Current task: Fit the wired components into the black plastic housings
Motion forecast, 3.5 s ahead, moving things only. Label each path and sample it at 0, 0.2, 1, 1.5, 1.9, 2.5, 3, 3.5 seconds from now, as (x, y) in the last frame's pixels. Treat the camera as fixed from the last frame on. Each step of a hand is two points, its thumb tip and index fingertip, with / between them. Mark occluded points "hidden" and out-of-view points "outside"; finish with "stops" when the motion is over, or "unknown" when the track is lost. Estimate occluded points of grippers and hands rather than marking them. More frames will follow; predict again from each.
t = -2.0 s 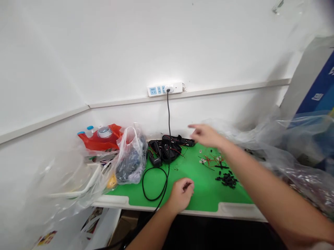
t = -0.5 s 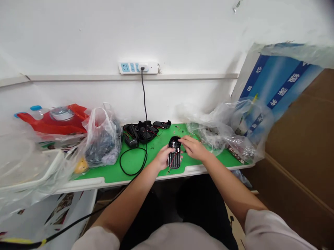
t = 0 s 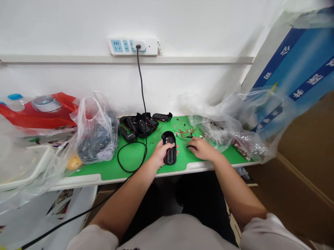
left hand: (174, 144)/(172, 141) (175, 145)/(172, 140) (175, 147)/(170, 138) (175, 148)/(171, 138) (176, 149)/(171, 137) (175, 150)/(172, 139) (176, 150)/(172, 139) (178, 150)/(176, 143)
right hand: (189, 146)/(186, 146) (190, 148)/(190, 150) (181, 150)/(180, 144) (179, 150)/(179, 147) (178, 150)/(178, 148) (176, 153)/(176, 160) (175, 155)/(173, 158) (183, 144)/(179, 135)

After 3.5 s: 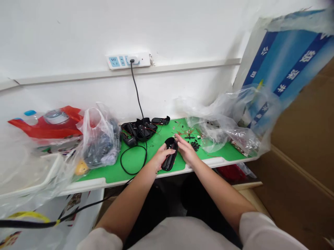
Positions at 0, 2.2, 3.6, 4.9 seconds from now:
black plastic housing with wires: (161, 121) (168, 116) (179, 123) (177, 124)
black plastic housing with wires: hidden (152, 124) hidden (159, 117)
right hand: (179, 144)/(176, 137) (177, 120)/(177, 119) (184, 131)/(184, 130) (182, 133)/(183, 131)

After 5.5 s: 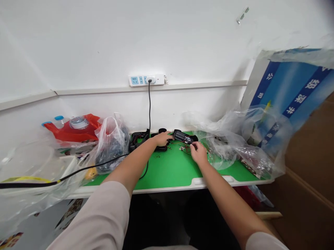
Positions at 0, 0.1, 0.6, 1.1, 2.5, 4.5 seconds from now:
black plastic housing with wires: (185, 138) (186, 137) (186, 137) (186, 141) (182, 159) (178, 160)
black plastic housing with wires: (168, 137) hidden hidden hidden (176, 139) (176, 139)
right hand: (191, 145)/(191, 144) (191, 145)/(191, 144) (191, 145)/(190, 144) (194, 146)/(192, 146) (196, 153)/(190, 145) (200, 164)/(200, 166)

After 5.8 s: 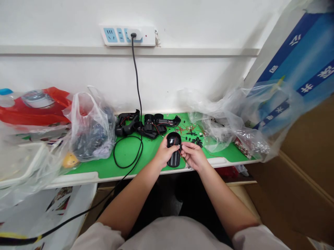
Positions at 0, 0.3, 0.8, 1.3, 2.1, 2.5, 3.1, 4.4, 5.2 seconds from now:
right hand: (183, 147)/(182, 144) (183, 148)/(183, 145) (185, 147)/(184, 144) (186, 148)/(185, 145) (185, 148)/(183, 146) (184, 149)/(183, 146) (184, 149)/(184, 147) (183, 149)/(183, 149) (179, 153)/(176, 157)

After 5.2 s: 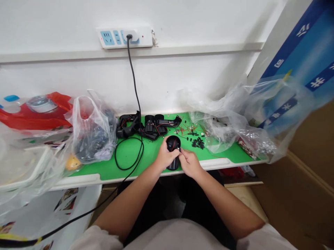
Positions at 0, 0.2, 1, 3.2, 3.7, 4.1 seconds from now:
black plastic housing with wires: (170, 123) (170, 123) (170, 123) (170, 112) (174, 142) (165, 140)
left hand: (178, 150)/(175, 139) (179, 150)/(175, 139) (181, 153)/(180, 143) (121, 206)/(120, 207) (175, 142)/(177, 135) (165, 139)/(165, 135)
right hand: (179, 154)/(177, 159) (179, 154)/(176, 158) (186, 143)/(183, 133) (183, 115)/(182, 113) (186, 136)/(179, 130) (180, 161)/(180, 164)

